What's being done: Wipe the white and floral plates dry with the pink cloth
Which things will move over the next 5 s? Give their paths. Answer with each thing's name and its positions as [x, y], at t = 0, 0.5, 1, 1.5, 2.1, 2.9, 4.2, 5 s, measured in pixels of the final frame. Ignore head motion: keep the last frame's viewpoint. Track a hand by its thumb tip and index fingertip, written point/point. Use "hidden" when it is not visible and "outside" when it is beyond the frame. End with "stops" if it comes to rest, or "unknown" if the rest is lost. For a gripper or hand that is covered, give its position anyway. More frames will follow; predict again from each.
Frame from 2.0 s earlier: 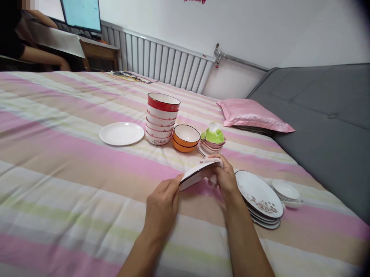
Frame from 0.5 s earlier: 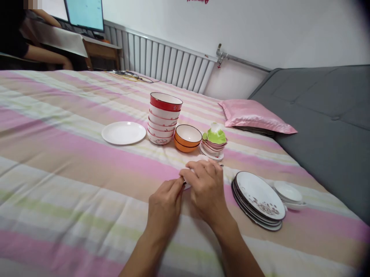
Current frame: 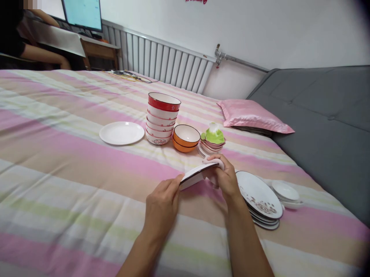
white floral plate with dark rim: [197, 175] [197, 175] [182, 171] [188, 177] [192, 177] [194, 183] [193, 177] [190, 177]
pink cloth: [213, 168] [212, 178] [197, 187] [203, 184] [209, 170] [206, 168] [197, 161] [202, 185]
left hand: [178, 187]/[184, 175] [177, 191]/[178, 184] [164, 179]/[166, 176] [168, 182]/[173, 178] [178, 189]/[182, 185] [179, 194]/[183, 184] [176, 185]/[180, 186] [176, 183]/[178, 178]
right hand: [212, 168]/[209, 161] [212, 171]/[213, 162] [199, 176]/[197, 165] [206, 175]/[204, 158] [182, 183]/[172, 175] [208, 175]/[200, 162] [176, 178]/[169, 175] [203, 175]/[201, 164]

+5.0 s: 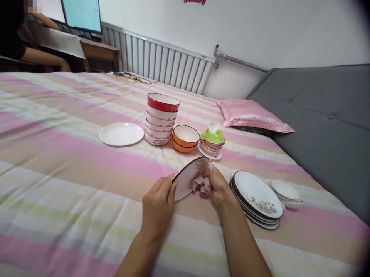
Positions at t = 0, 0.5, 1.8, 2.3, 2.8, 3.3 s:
white floral plate with dark rim: [189, 177] [191, 182] [194, 183] [190, 183] [195, 177] [194, 179]
pink cloth: [202, 185] [201, 164] [204, 167] [199, 166] [196, 161] [207, 167]
left hand: [175, 184]/[178, 178] [178, 186]/[183, 179] [181, 189]/[185, 183] [178, 187]/[182, 180] [175, 188]/[181, 188] [179, 187]/[185, 177]
right hand: [202, 175]/[201, 164] [205, 172]/[196, 159] [208, 173]/[200, 162] [203, 172]/[195, 162] [175, 180]/[169, 177] [208, 172]/[202, 159]

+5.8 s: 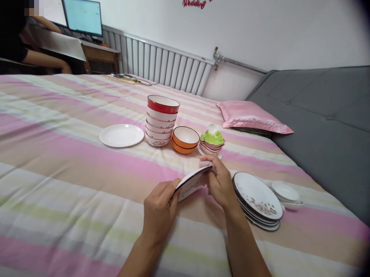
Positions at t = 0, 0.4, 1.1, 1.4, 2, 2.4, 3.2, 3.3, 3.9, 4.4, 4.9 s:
white floral plate with dark rim: [193, 182] [193, 180] [190, 187] [190, 177] [184, 188] stops
pink cloth: [205, 169] [205, 170] [197, 175] [235, 170] [224, 168] [197, 175] [185, 192] [187, 191] [176, 176] [165, 197] [187, 194]
left hand: [177, 189]/[184, 181] [175, 191]/[182, 188] [179, 197]/[188, 187] [165, 193]/[174, 175] [167, 199]/[178, 186] [168, 215]/[178, 196] [178, 212]/[168, 184] [179, 214]/[168, 184] [179, 215]/[158, 185] [171, 218]/[155, 187] [180, 229]/[155, 187]
right hand: [210, 174]/[198, 161] [176, 185]/[166, 175] [208, 183]/[191, 164] [241, 171]/[247, 145] [228, 168]/[230, 149] [203, 176]/[197, 160] [179, 204]/[171, 192] [185, 203]/[178, 191] [173, 175]/[173, 170] [160, 211]/[157, 197] [189, 202]/[189, 187]

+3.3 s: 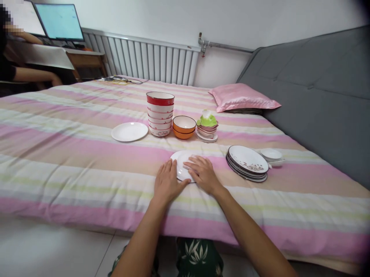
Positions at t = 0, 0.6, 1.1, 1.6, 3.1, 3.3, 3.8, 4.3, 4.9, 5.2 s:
pink cloth: [190, 162] [180, 154] [175, 168] [191, 165] [190, 145] [190, 146] [184, 151] [193, 153] [211, 144] [199, 154]
left hand: [187, 179]/[175, 161] [187, 179]/[167, 163] [181, 182]/[165, 164] [189, 188]/[166, 164] [188, 185]/[166, 164] [190, 180]/[169, 160] [195, 180]/[178, 160] [193, 174]/[179, 155] stops
right hand: [190, 170]/[184, 163] [178, 154]/[177, 151] [173, 177]/[168, 170] [193, 170]/[191, 161] [191, 138]/[185, 143] [189, 143]/[185, 143] [185, 151]/[181, 149] [194, 153]/[193, 155] [213, 140]/[207, 145] [200, 153]/[198, 156]

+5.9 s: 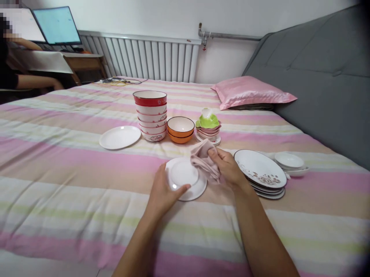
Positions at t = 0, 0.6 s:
white floral plate with dark rim: [186, 178] [178, 181]
pink cloth: [205, 159] [180, 181]
left hand: [186, 183]/[167, 163] [157, 169]/[154, 169]
right hand: [206, 152]/[204, 159] [182, 188]/[171, 185]

